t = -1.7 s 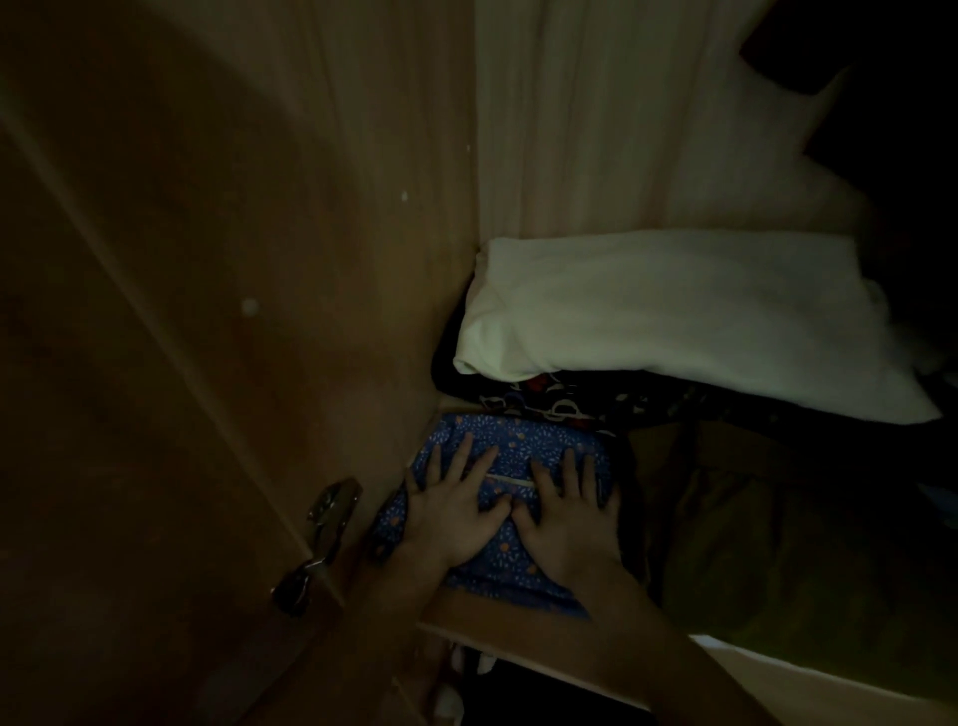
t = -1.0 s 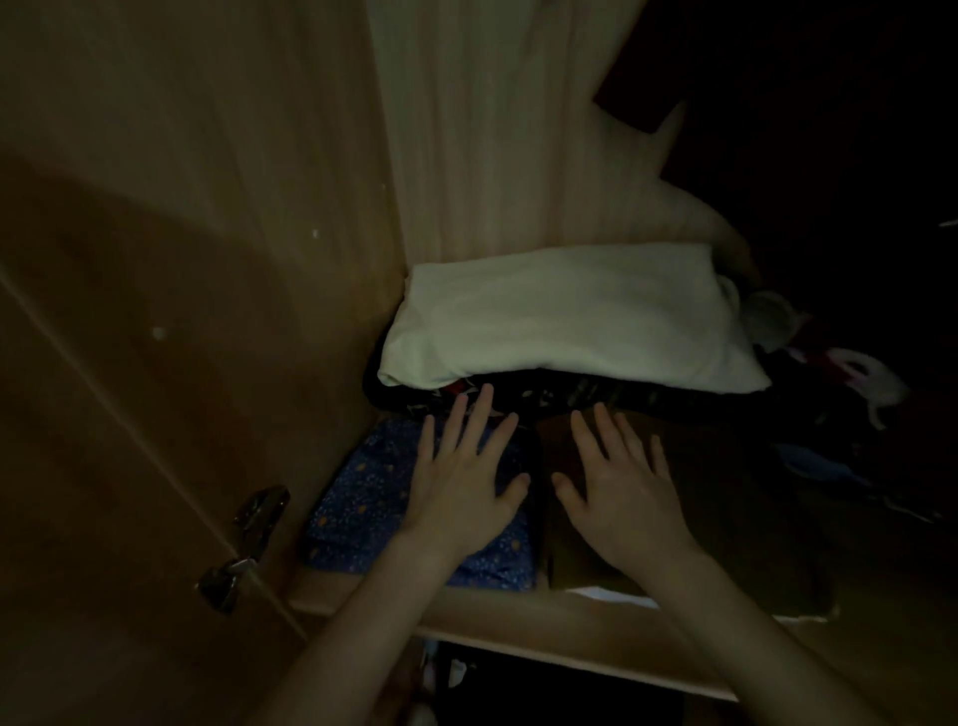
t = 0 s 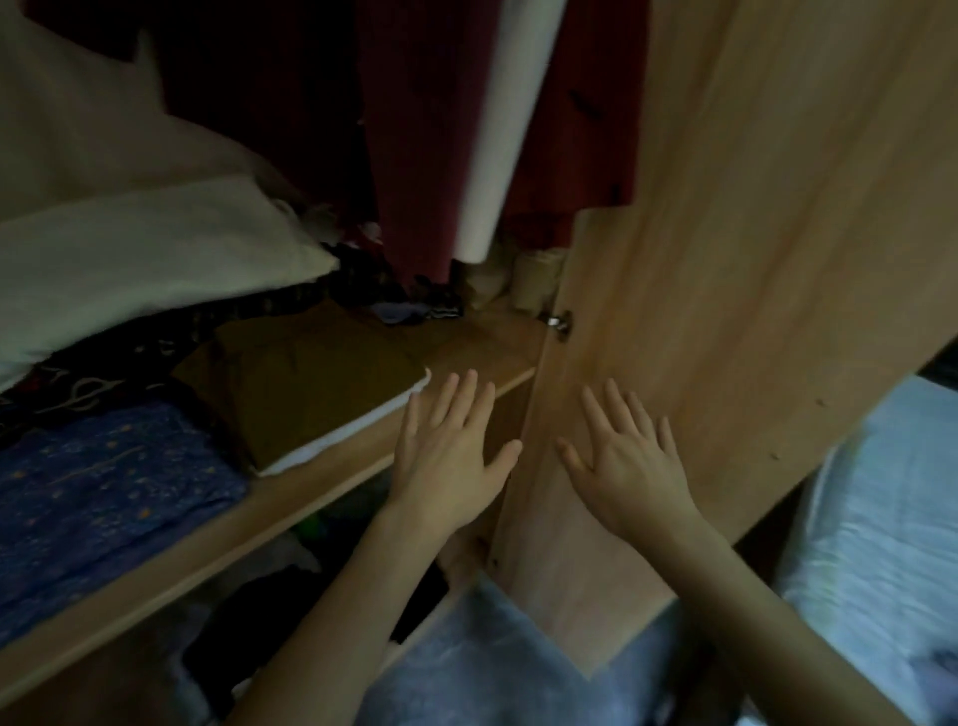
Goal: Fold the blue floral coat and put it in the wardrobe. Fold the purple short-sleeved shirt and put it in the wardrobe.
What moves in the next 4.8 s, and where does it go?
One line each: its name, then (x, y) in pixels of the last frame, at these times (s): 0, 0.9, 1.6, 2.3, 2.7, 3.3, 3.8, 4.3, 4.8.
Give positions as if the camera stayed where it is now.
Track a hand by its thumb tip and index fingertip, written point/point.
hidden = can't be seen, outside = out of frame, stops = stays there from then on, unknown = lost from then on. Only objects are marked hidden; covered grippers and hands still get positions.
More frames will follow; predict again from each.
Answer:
left hand: (517, 432)/(488, 370) outside outside outside outside outside outside outside outside
right hand: (563, 433)/(590, 381) outside unknown

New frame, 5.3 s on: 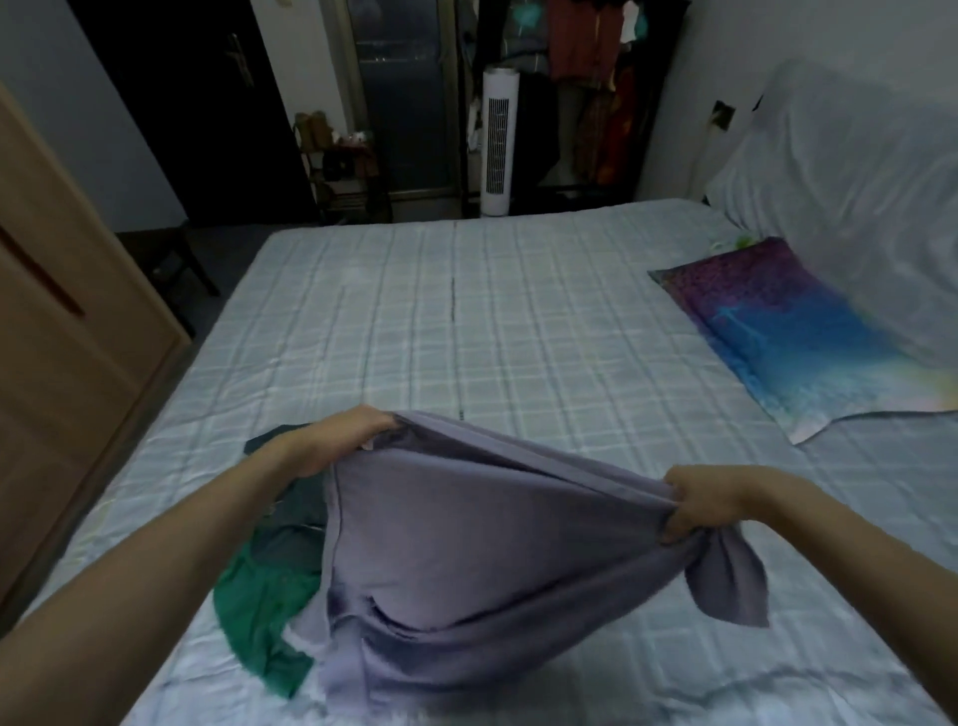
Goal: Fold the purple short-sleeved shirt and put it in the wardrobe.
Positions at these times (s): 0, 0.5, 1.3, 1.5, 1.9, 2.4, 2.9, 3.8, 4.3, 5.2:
purple short-sleeved polo shirt: (494, 554) (567, 461) (609, 182) (582, 299) (547, 450) (546, 475) (555, 509) (558, 507) (550, 471) (544, 467)
left hand: (409, 420)/(425, 441) (449, 391)/(428, 398) (463, 190)/(480, 186) unknown
right hand: (667, 546)/(681, 531) (704, 414)/(703, 415) (804, 217)/(804, 195) unknown

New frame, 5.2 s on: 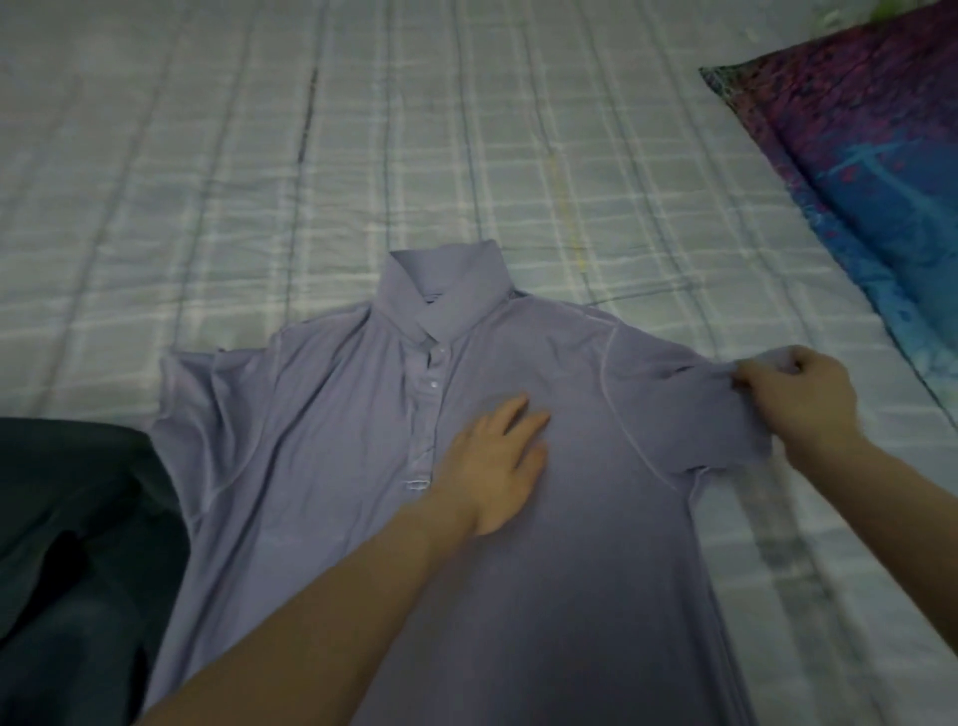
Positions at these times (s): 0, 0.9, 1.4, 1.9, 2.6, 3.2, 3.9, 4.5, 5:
purple short-sleeved polo shirt: (442, 546) (396, 544) (390, 534) (395, 526) (455, 525) (452, 506) (457, 473) (451, 478) (461, 503)
left hand: (544, 444)/(543, 412) (176, 406)/(146, 425) (58, 404)/(52, 384) (148, 379)/(163, 342) (258, 323)/(259, 327) (282, 346)/(277, 330) (353, 302)/(350, 297) (345, 389)/(372, 385) (308, 353)/(319, 346)
right hand: (740, 370)/(757, 384) (487, 446)/(509, 389) (134, 455)/(177, 415) (294, 387)/(293, 392) (369, 428)/(395, 376) (400, 420)/(431, 443) (493, 302)/(499, 282) (552, 358)/(517, 362) (580, 346)/(572, 332)

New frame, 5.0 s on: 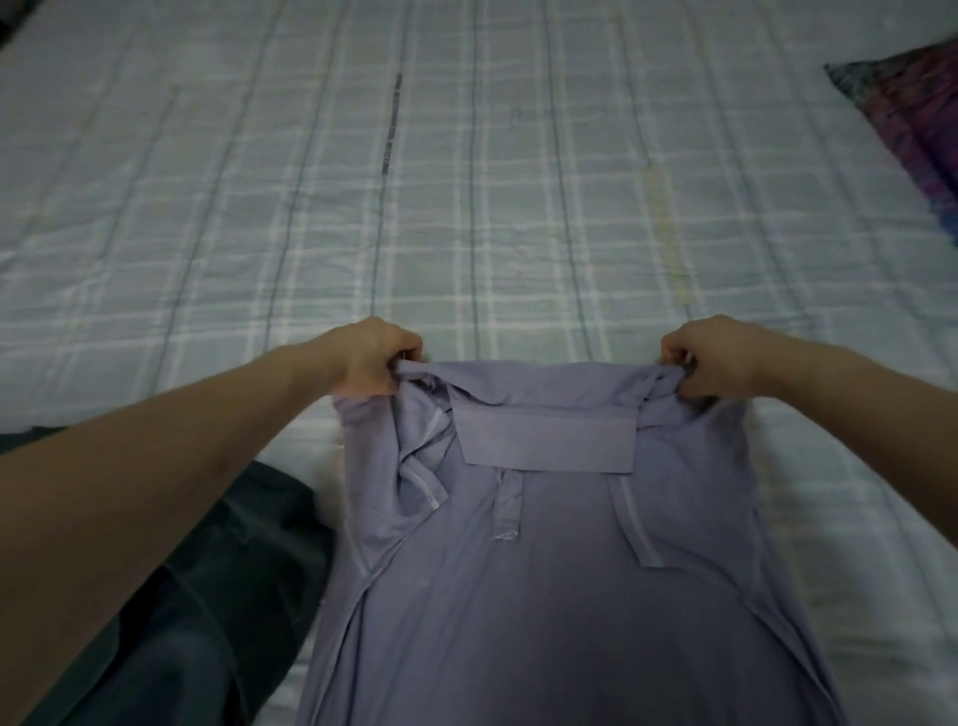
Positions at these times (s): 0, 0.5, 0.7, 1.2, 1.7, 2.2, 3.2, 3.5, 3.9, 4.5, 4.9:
purple short-sleeved polo shirt: (554, 561) outside outside outside outside outside outside outside outside outside outside
left hand: (395, 383)/(407, 377) (319, 609)/(364, 609) outside/(366, 725) (411, 620)/(418, 548) (381, 565)/(395, 533) (324, 633)/(361, 616) outside outside outside outside outside
right hand: (686, 392)/(679, 377) (811, 649)/(820, 634) outside (678, 652)/(677, 573) (725, 582)/(722, 556) outside outside outside outside outside outside

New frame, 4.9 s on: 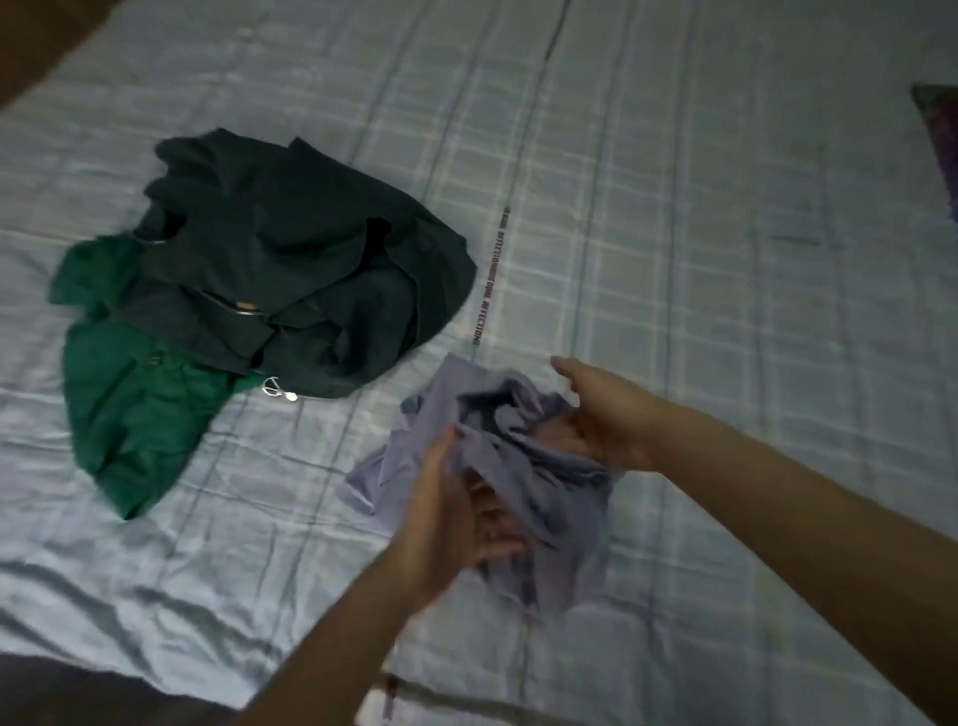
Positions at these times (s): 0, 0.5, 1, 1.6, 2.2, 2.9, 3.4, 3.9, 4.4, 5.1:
purple short-sleeved polo shirt: (501, 476) (468, 475) (481, 484) (485, 472) (489, 469) (484, 466) (488, 457) hidden hidden hidden
left hand: (466, 423)/(526, 471) (419, 452)/(402, 422) (445, 390)/(418, 397) (481, 382)/(465, 356) (437, 337)/(429, 316) (404, 567)/(445, 500) (359, 499)/(426, 464) unknown
right hand: (550, 372)/(543, 406) (543, 475)/(558, 479) (496, 474)/(473, 466) (524, 508)/(517, 467) (512, 558)/(515, 463) (503, 631)/(498, 547) (569, 576)/(558, 516) unknown

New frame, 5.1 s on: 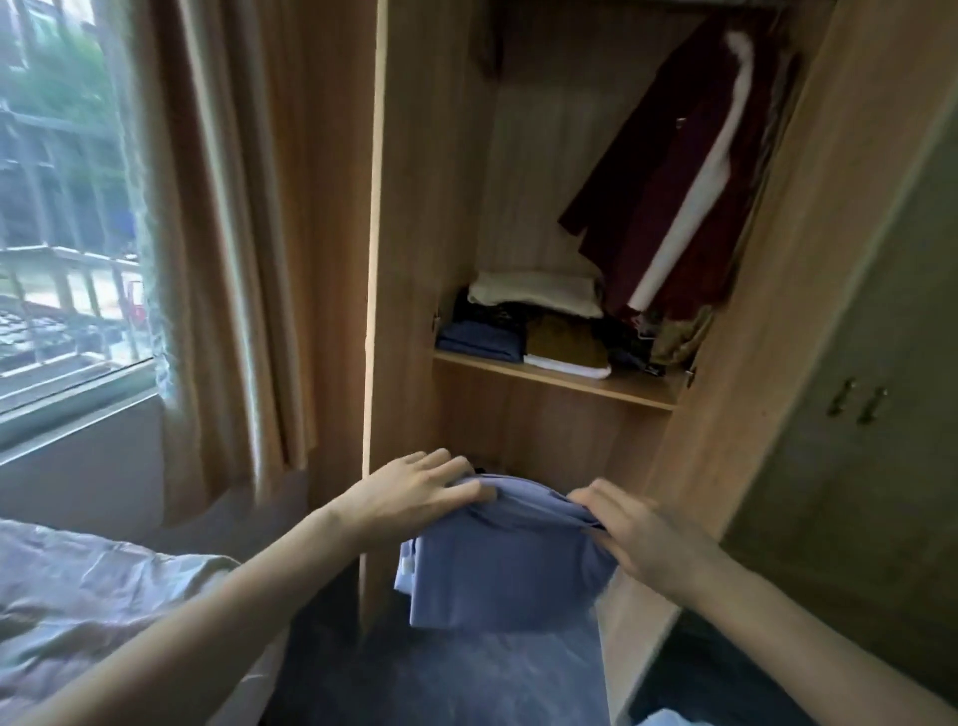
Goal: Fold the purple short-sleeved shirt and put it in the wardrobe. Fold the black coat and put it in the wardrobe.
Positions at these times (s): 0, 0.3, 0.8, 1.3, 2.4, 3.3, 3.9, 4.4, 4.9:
purple short-sleeved polo shirt: (506, 557) (502, 457) (527, 362) (513, 307) (485, 332) stops
left hand: (441, 503)/(486, 488) (437, 444)/(483, 425) (490, 344)/(513, 344) (487, 292)/(505, 278) (488, 329)/(481, 323) (489, 328)/(486, 326) (543, 312)/(542, 297) (609, 356)/(609, 340) (667, 391)/(683, 367)
right hand: (583, 531)/(565, 511) (579, 458)/(560, 447) (574, 374)/(569, 360) (538, 302)/(541, 299) (489, 325)/(500, 322) (494, 329)/(499, 326) (551, 318)/(563, 305) (621, 361)/(645, 357) (676, 400)/(713, 396)

